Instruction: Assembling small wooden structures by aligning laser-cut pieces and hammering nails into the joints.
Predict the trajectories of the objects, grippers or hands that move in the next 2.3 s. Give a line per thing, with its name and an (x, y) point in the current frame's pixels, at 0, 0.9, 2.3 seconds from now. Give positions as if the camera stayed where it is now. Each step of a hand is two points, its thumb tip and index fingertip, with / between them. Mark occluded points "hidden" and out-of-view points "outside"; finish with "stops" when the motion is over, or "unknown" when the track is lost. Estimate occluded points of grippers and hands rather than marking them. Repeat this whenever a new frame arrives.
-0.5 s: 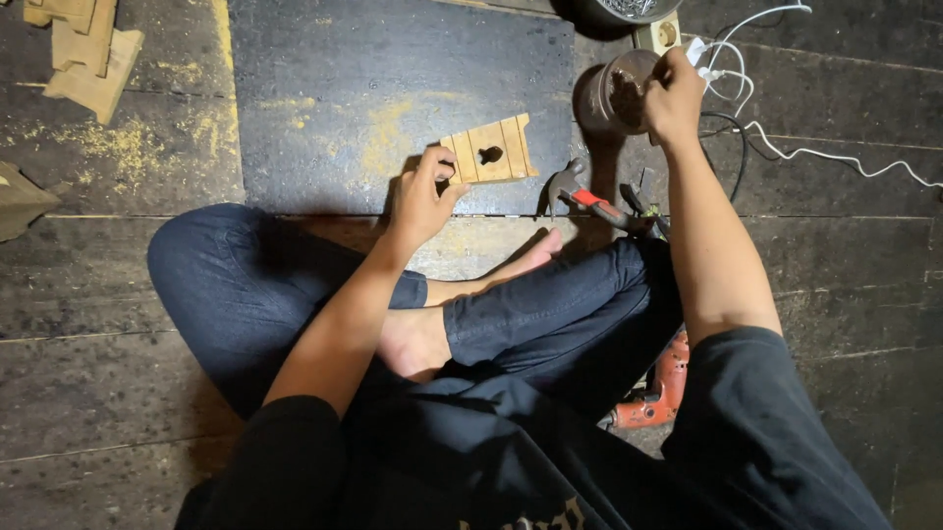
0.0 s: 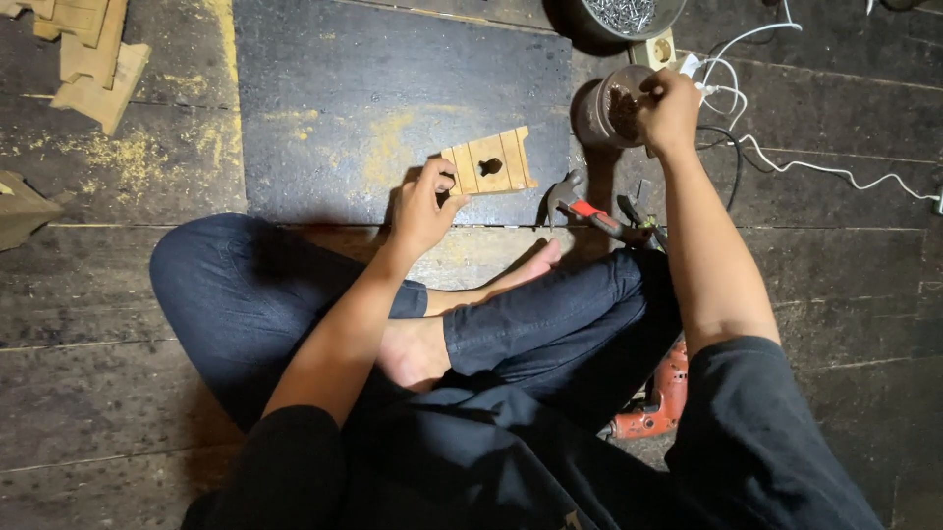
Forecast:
right hand: (647, 103)/(643, 90) (643, 95)/(646, 88) (489, 187)/(475, 152)

